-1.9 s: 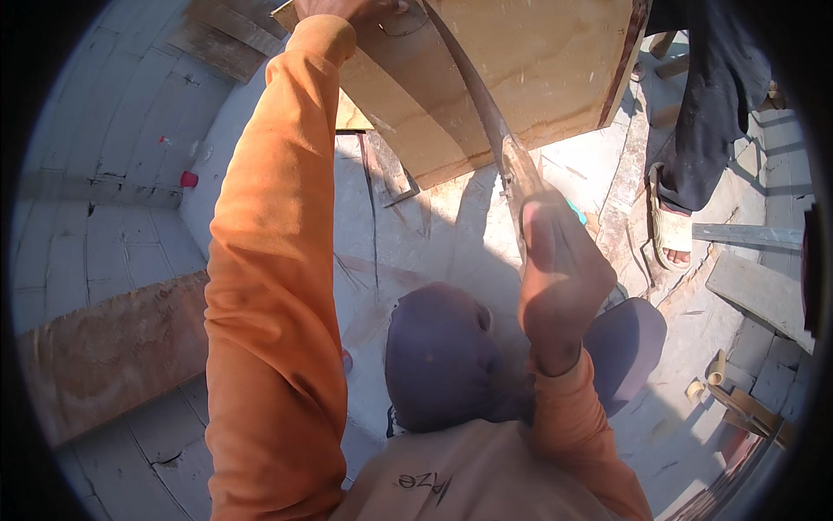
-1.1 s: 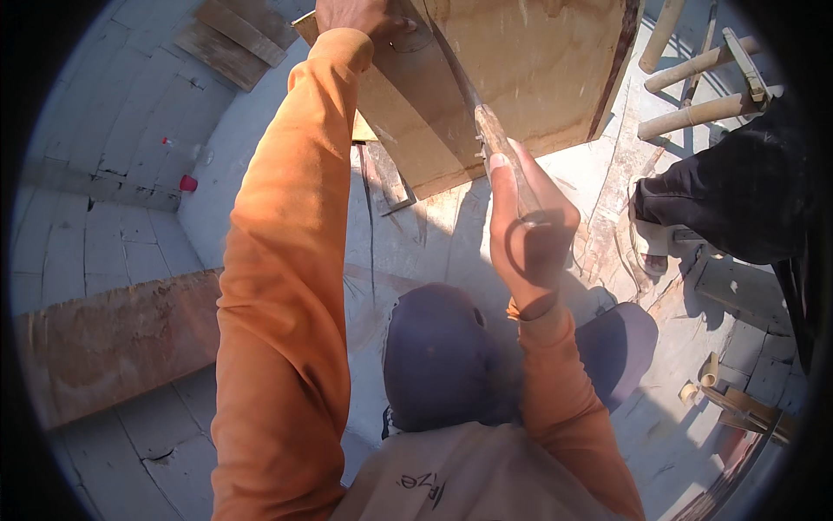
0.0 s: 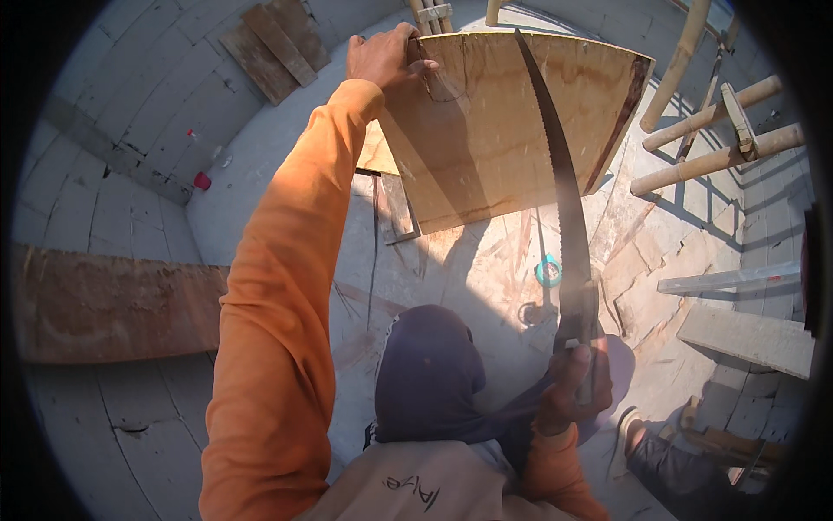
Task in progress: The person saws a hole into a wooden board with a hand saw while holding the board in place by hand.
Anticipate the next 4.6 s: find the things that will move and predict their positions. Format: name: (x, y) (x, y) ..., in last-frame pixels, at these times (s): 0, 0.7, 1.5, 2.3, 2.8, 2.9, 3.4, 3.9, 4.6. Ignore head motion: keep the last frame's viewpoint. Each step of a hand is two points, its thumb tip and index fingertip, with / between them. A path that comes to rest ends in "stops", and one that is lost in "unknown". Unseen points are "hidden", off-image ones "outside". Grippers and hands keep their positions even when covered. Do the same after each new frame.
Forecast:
curved hand saw with wooden handle: (573, 228) (523, 255) (706, 366) (559, 237) (555, 214) (552, 215) (551, 217) (527, 159) (517, 189)
light plywood board with marked cutout: (505, 124) (500, 131) (532, 143) (515, 125) (512, 121) (513, 123) (509, 123) (510, 129) (498, 134)
left hand: (432, 67)/(411, 39) (421, 60)/(399, 33) (456, 125)/(443, 94) (431, 84)/(423, 53) (434, 77)/(427, 48) (435, 75)/(426, 47) stops
right hand: (585, 346)/(586, 327) (560, 345)/(554, 323) (681, 416)/(691, 411) (575, 347)/(597, 315) (574, 318)/(597, 286) (572, 316)/(595, 284) (569, 322)/(594, 288) (547, 236)/(562, 211) (543, 240)/(549, 224)

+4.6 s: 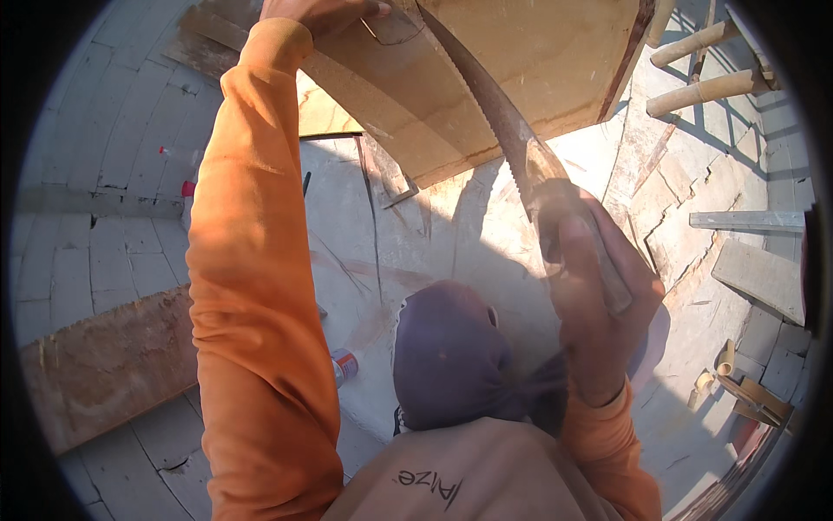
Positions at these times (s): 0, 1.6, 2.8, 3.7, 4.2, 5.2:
curved hand saw with wooden handle: (514, 137) (484, 174) (441, 169) (468, 165) (427, 102) (448, 130)
light plywood board with marked cutout: (482, 63) (469, 58) (450, 62) (476, 71) (474, 70) (475, 65)
left hand: (378, 8)/outside (337, 30)/(314, 7) (332, 31)/outside (351, 26)/outside (349, 24)/outside (357, 29)/outside
right hand: (561, 210)/(568, 182) (520, 317)/(554, 267) (482, 281)/(501, 238) (520, 289)/(544, 243) (484, 203)/(485, 162) (480, 225)/(498, 190)

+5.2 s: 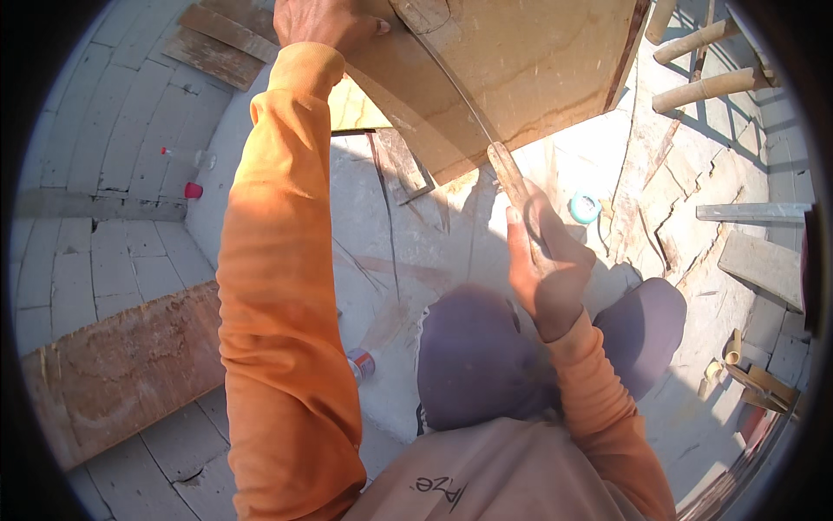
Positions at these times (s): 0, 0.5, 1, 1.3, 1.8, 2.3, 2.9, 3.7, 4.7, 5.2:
curved hand saw with wooden handle: (482, 122) (603, 220) (552, 116) (520, 108) (521, 119) (494, 76) (511, 131) (480, 44) (494, 96) (515, 119)
light plywood board with marked cutout: (495, 60) (498, 53) (509, 44) (506, 44) (508, 48) (502, 44) (489, 40) (502, 48) (491, 44) (501, 44)
left hand: (377, 22)/outside (366, 18)/outside (374, 16)/outside (368, 9)/outside (365, 2)/outside outside outside outside outside outside
right hand: (513, 216)/(533, 182) (645, 363)/(650, 326) (587, 240)/(601, 206) (556, 233)/(581, 195) (553, 241)/(584, 203) (538, 195)/(561, 153) (558, 238)/(577, 204) (532, 141)/(545, 110) (550, 208)/(562, 172) (551, 236)/(574, 197)

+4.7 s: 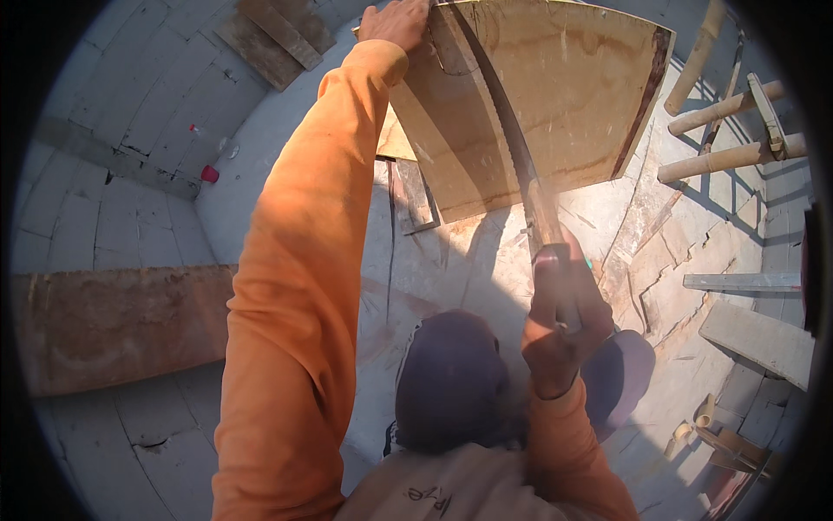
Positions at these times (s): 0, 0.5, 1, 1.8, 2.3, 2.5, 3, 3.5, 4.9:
curved hand saw with wooden handle: (522, 159) (534, 181) (536, 198) (547, 230) (505, 46) (516, 149) (514, 158) (523, 185) (495, 101)
light plywood board with marked cutout: (527, 104) (536, 106) (538, 105) (547, 103) (568, 116) (541, 109) stops
left hand: (415, 21)/outside (431, 17)/(437, 2) (429, 20)/outside (444, 55)/(443, 16) (465, 64)/(461, 27) (450, 60)/(439, 17) (429, 30)/(435, 2) stops
right hand: (548, 260)/(564, 232) (544, 283)/(570, 254) (549, 293)/(568, 261) (557, 346)/(580, 316) (525, 116)/(544, 94) (527, 247)/(553, 222) (522, 264)/(547, 237) (533, 279)/(551, 256) (510, 180)/(534, 159)

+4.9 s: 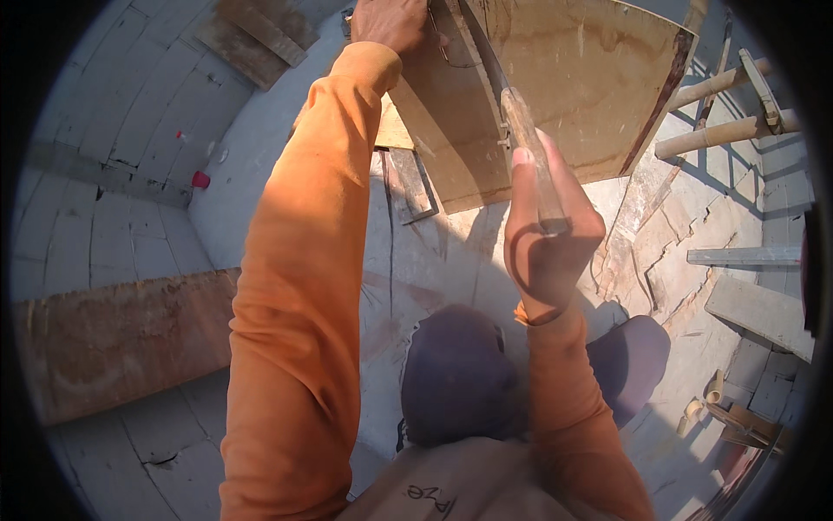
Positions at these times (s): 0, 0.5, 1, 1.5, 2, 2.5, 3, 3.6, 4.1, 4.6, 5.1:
curved hand saw with wooden handle: (496, 78) (499, 83) (509, 105) (502, 107) (510, 115) (515, 117) (512, 124) (545, 218) (549, 233) (547, 229) (545, 235)
left hand: (417, 14)/outside (421, 23)/outside (420, 20)/outside (413, 17)/outside (417, 16)/outside (418, 17)/outside (422, 23)/outside (440, 26)/outside (437, 28)/outside (430, 11)/outside (430, 24)/outside
right hand: (518, 160)/(540, 137) (526, 165)/(544, 138) (531, 195)/(548, 173) (527, 200)/(545, 170) (534, 201)/(554, 175) (544, 211)/(561, 184) (537, 211)/(556, 183) (558, 313)/(576, 284) (561, 301)/(577, 273) (557, 311)/(579, 283) (556, 322)/(573, 294)

